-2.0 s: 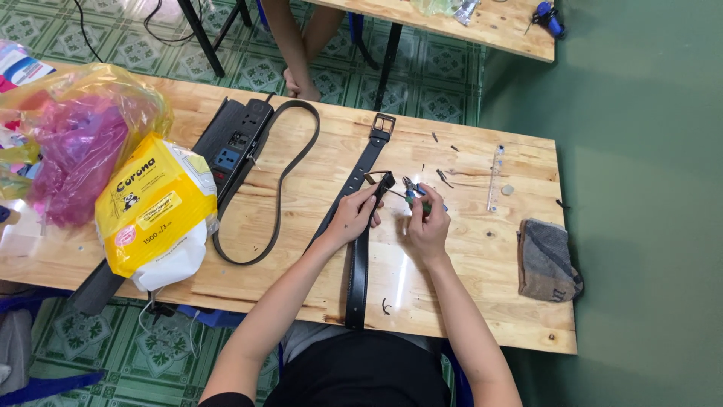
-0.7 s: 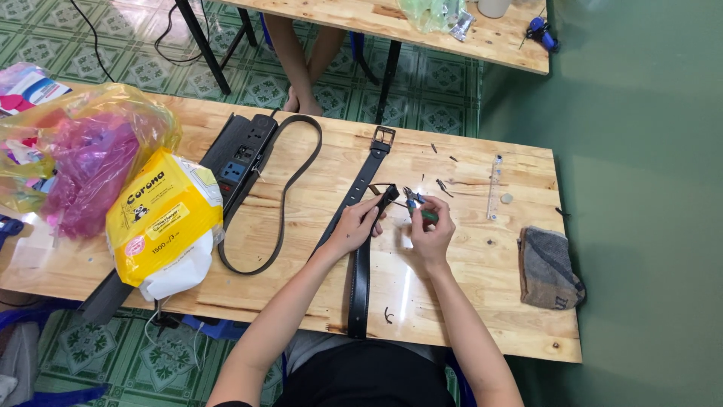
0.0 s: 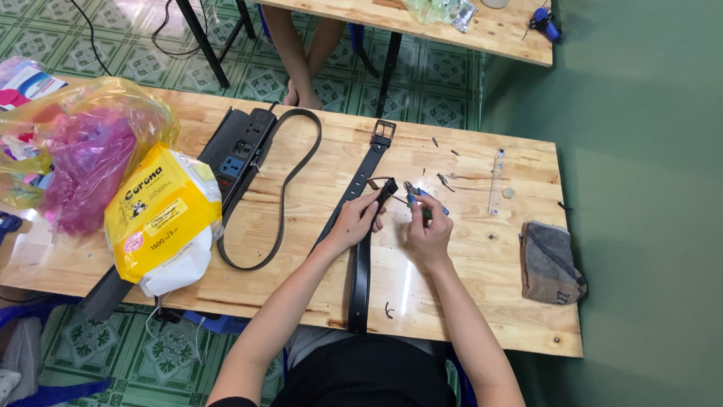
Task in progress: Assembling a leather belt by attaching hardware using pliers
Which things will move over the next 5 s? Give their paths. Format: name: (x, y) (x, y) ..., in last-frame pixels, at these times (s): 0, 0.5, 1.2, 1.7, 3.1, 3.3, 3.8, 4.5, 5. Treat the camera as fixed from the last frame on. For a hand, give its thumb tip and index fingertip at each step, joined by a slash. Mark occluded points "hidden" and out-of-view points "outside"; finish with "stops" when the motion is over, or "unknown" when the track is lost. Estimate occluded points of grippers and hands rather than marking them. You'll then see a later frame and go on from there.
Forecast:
metal buckle with black clamp: (384, 184) (384, 187) (383, 187) (385, 184) (384, 187) (381, 191) (381, 192) (389, 201) (389, 204)
green-handled screwdriver: (416, 206) (416, 209) (417, 209) (418, 206) (415, 207) (415, 209) (452, 192) (442, 202) (442, 202)
left hand: (375, 202)/(386, 188) (374, 203)/(386, 189) (375, 203)/(385, 188) (374, 203)/(385, 188) (379, 207)/(384, 193) (381, 203)/(384, 195) (371, 197)/(375, 195) (385, 213)/(388, 209) (385, 215)/(389, 211)
right hand: (414, 204)/(417, 199) (411, 205)/(415, 197) (412, 207)/(420, 193) (411, 207)/(418, 192) (410, 207)/(411, 200) (409, 207)/(410, 200) (445, 196)/(445, 193) (392, 210)/(395, 209) (390, 215)/(393, 213)

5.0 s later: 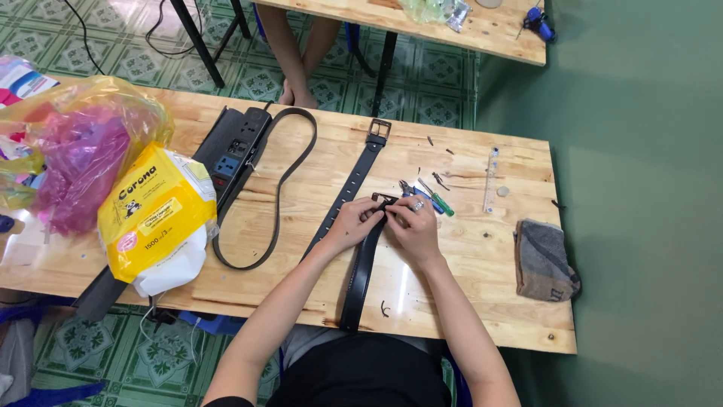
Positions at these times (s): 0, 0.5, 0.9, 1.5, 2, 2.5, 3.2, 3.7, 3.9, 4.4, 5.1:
right hand: (385, 211)/(388, 209) (385, 210)/(387, 208) (385, 211)/(386, 209) (386, 211)/(386, 207) (387, 211)/(388, 207) (386, 211)/(389, 209) (390, 207)/(389, 205) (433, 192)/(435, 189) (427, 195)/(430, 192) (414, 193)/(413, 192) (415, 193)/(409, 197)

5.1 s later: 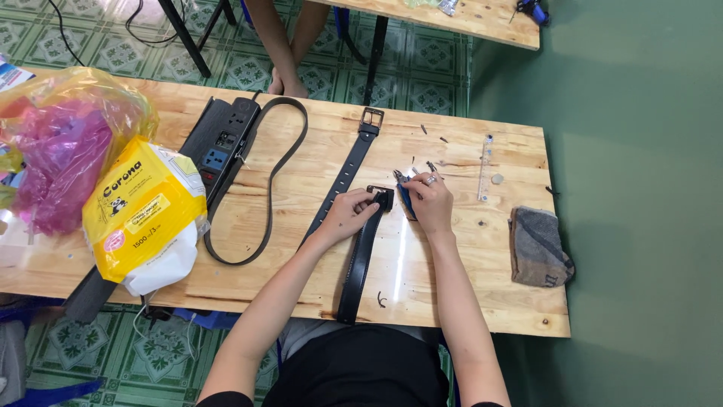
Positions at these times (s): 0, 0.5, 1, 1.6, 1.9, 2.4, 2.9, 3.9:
left hand: (375, 205)/(379, 201) (375, 206)/(379, 201) (375, 205)/(378, 201) (372, 199)/(377, 194) (373, 199)/(377, 195) (377, 205)/(381, 200) (375, 207)/(379, 196) (362, 200)/(363, 187)
right hand: (410, 183)/(404, 187) (408, 183)/(401, 182) (407, 183)/(404, 184) (407, 188)/(405, 188) (390, 203)/(390, 188) (384, 211)/(383, 188) (382, 215)/(385, 190) (389, 210)/(393, 190)

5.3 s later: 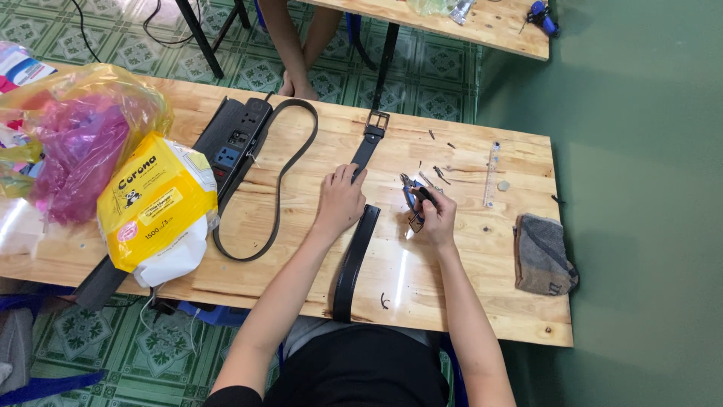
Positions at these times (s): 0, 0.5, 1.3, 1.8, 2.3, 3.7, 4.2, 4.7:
left hand: (357, 195)/(366, 174) (355, 192)/(358, 175) (350, 185)/(356, 180) (341, 178)/(343, 169) (347, 182)/(346, 169) (346, 183)/(350, 177) (340, 179)/(348, 174) (338, 174)/(339, 166)

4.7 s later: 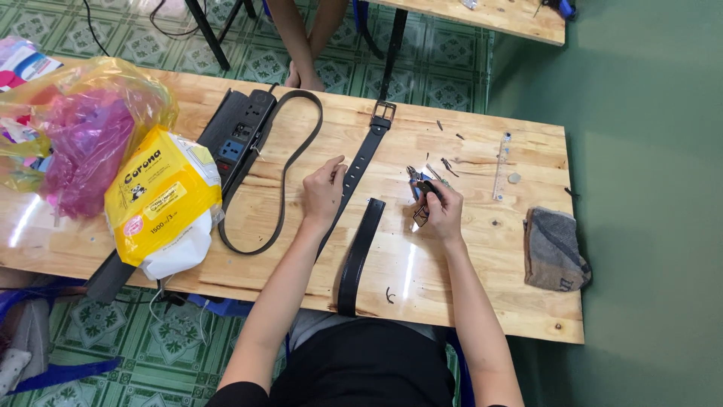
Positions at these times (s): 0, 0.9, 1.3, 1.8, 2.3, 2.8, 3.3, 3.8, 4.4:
left hand: (343, 166)/(344, 158) (357, 168)/(363, 164) (358, 174)/(366, 168) (358, 168)/(361, 164) (351, 171)/(356, 161) (353, 176)/(357, 170) (350, 180)/(357, 167) (350, 179)/(360, 170) (345, 176)/(359, 170)

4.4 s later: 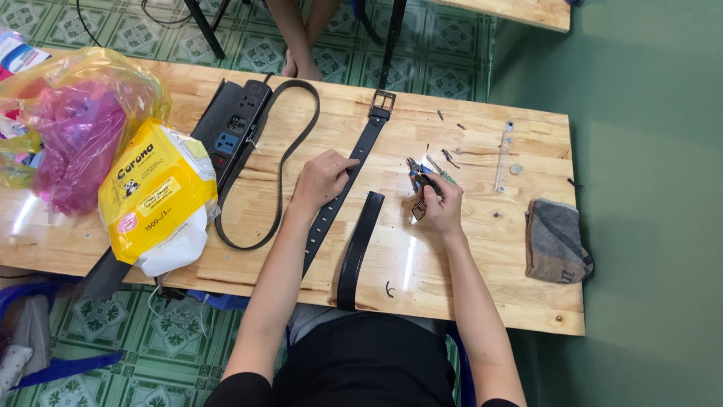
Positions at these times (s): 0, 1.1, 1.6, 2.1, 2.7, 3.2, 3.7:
metal buckle with black clamp: (423, 198) (421, 199) (423, 198) (421, 198) (419, 198) (401, 208) (397, 210)
left hand: (343, 170)/(357, 163) (342, 179)/(352, 160) (343, 180)/(351, 157) (338, 189)/(349, 168) (338, 193)/(348, 165) (339, 179)/(344, 160) (381, 182)/(382, 168)
right hand: (423, 186)/(415, 186) (423, 186)/(414, 187) (423, 185)/(415, 187) (423, 185)/(415, 187) (422, 185)/(413, 186) (397, 200)/(389, 191) (387, 202)/(389, 196)

